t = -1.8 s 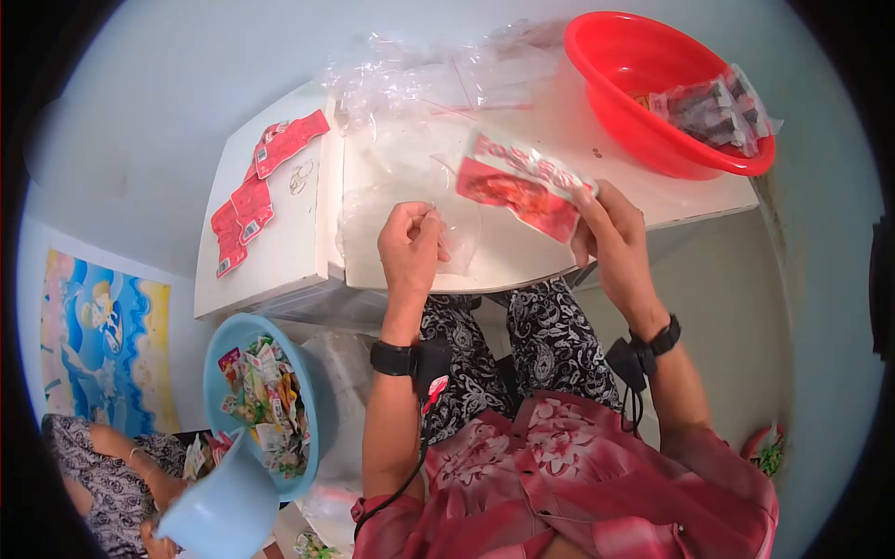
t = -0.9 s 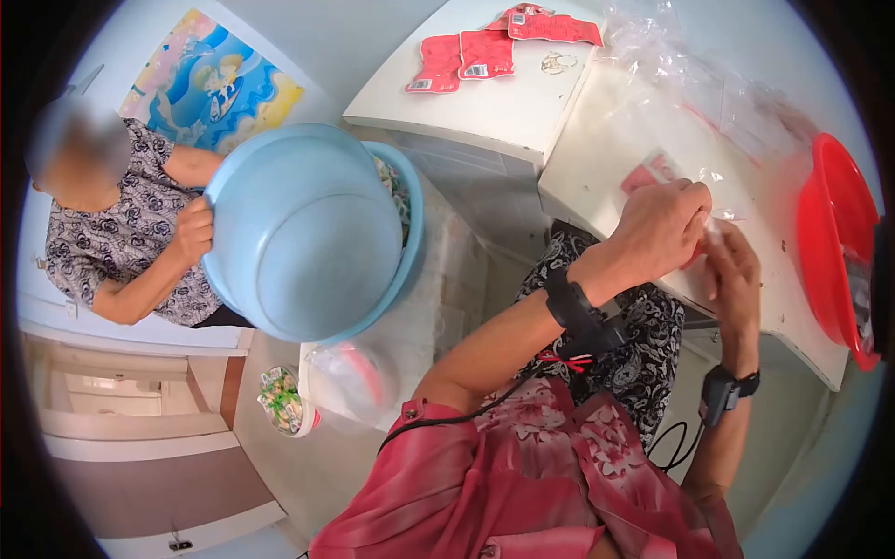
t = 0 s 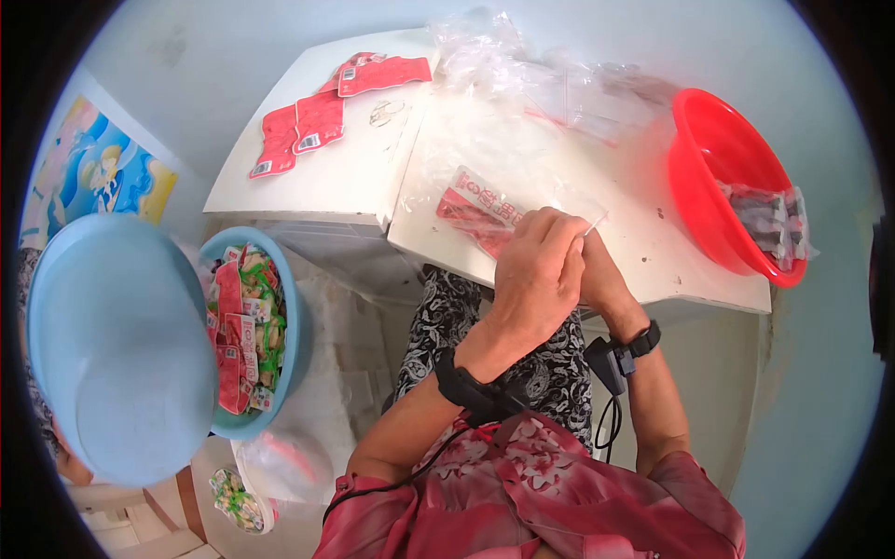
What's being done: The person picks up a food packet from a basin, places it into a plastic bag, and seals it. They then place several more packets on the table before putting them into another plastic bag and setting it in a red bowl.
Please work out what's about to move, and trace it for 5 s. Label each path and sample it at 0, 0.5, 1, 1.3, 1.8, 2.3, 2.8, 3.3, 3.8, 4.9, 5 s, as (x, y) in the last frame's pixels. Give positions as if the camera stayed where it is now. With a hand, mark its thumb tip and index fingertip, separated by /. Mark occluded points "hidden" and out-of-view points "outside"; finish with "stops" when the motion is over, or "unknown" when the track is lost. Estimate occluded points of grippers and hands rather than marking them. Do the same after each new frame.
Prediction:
red snack packet: (482, 214) (473, 216) (460, 218) (451, 217) stops
clear zip bag: (510, 196) (470, 190) (489, 197) (480, 205) (470, 208) (464, 183) (462, 184) (460, 183) (464, 184) stops
bunch of clear plastic bags: hidden (467, 39) (467, 39) (467, 39) (467, 39) (513, 53) (504, 61) (503, 54) (524, 48) (539, 69) (540, 68)
left hand: (577, 241)/(583, 227) (569, 230)/(569, 218) (567, 221)/(568, 204) (542, 207)/(541, 191) (534, 217)/(528, 195) (473, 227)/(471, 203) stops
right hand: (542, 243)/(539, 242) (561, 219)/(555, 216) (529, 222)/(517, 192) (547, 219)/(541, 217) (465, 156)/(441, 82) (488, 79)/(481, 54) (474, 62)/(475, 58) (463, 69)/(458, 63) (503, 75)/(502, 74) (451, 72)/(457, 74) (451, 72)/(458, 73)

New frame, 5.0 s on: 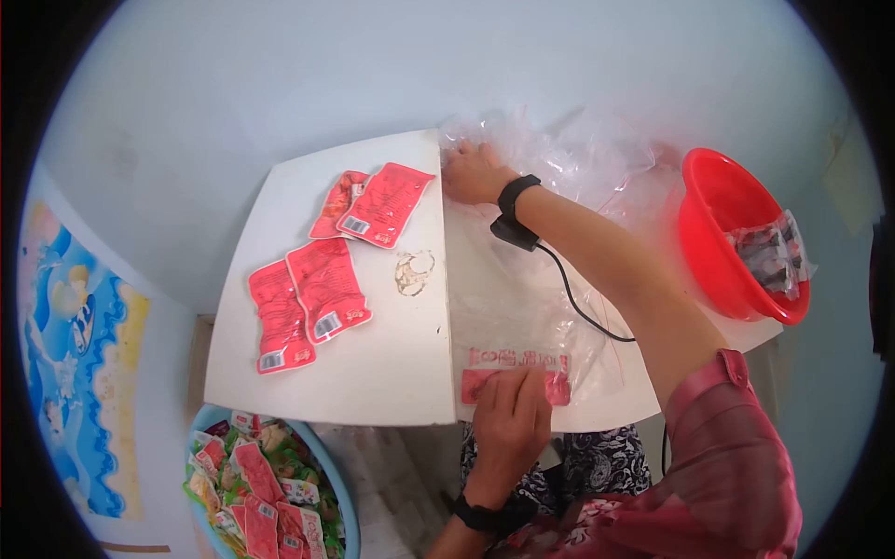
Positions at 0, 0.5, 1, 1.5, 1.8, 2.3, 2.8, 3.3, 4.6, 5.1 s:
red snack packet: (515, 375) (515, 375) (515, 375) (515, 375) (515, 375) (515, 375) (515, 375) hidden (545, 361) (576, 377)
clear zip bag: (529, 342) (519, 342) (520, 343) (527, 349) (559, 351) (564, 346) (601, 359) (561, 358) (550, 331) (557, 338)
red snack packet: (386, 204) (386, 204) (413, 236) (618, 254) (684, 348) (675, 364) (602, 357) (527, 359) (540, 318) (553, 319)
bunch of clear plastic bags: (545, 165) (563, 177) stops
left hand: (537, 385)/(540, 368) (538, 389)/(540, 374) (537, 391)/(541, 374) (550, 396)/(555, 378) (636, 382)/(628, 368) (628, 368)/(624, 364) (659, 387)/(673, 370) (631, 398)/(647, 376) (562, 381)/(553, 357) (583, 385)/(578, 373)
right hand: (447, 182)/(451, 180) (450, 167)/(425, 159) (458, 222)/(404, 215) (661, 272)/(653, 242) (709, 353)/(704, 336) (709, 368)/(698, 359) (646, 364)/(636, 351) (592, 351)/(587, 331) (586, 338)/(598, 311) (610, 320)/(613, 307)

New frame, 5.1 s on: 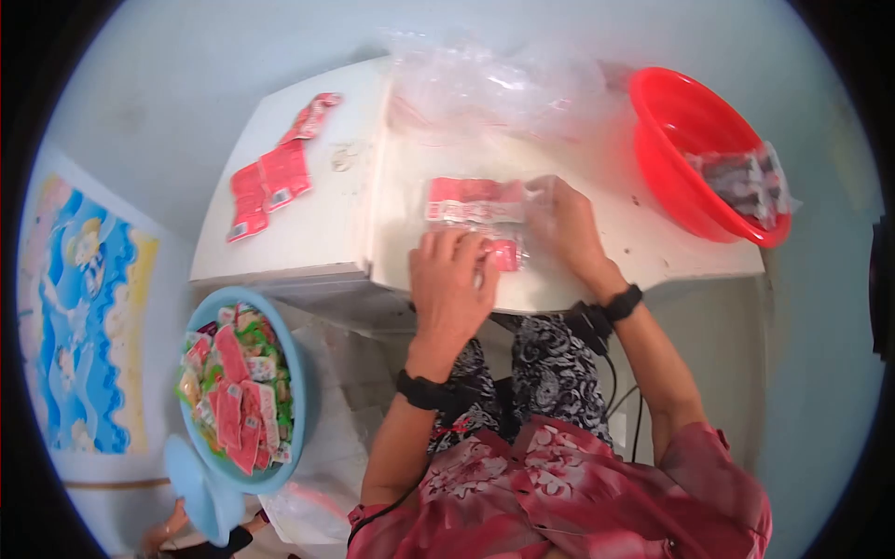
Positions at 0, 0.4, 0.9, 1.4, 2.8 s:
red snack packet: (492, 253) (471, 248) stops
red snack packet: (285, 173) (285, 173) (288, 168) (262, 178) (535, 306)
left hand: (492, 255)/(484, 241) (331, 221)/(312, 195) (314, 192)/(277, 184) (242, 207)/(234, 212) (514, 301)/(520, 294)
right hand: (531, 203)/(537, 193) (580, 208)/(576, 200) (581, 207)/(577, 201) (586, 207)/(580, 200) (572, 333)/(571, 321)

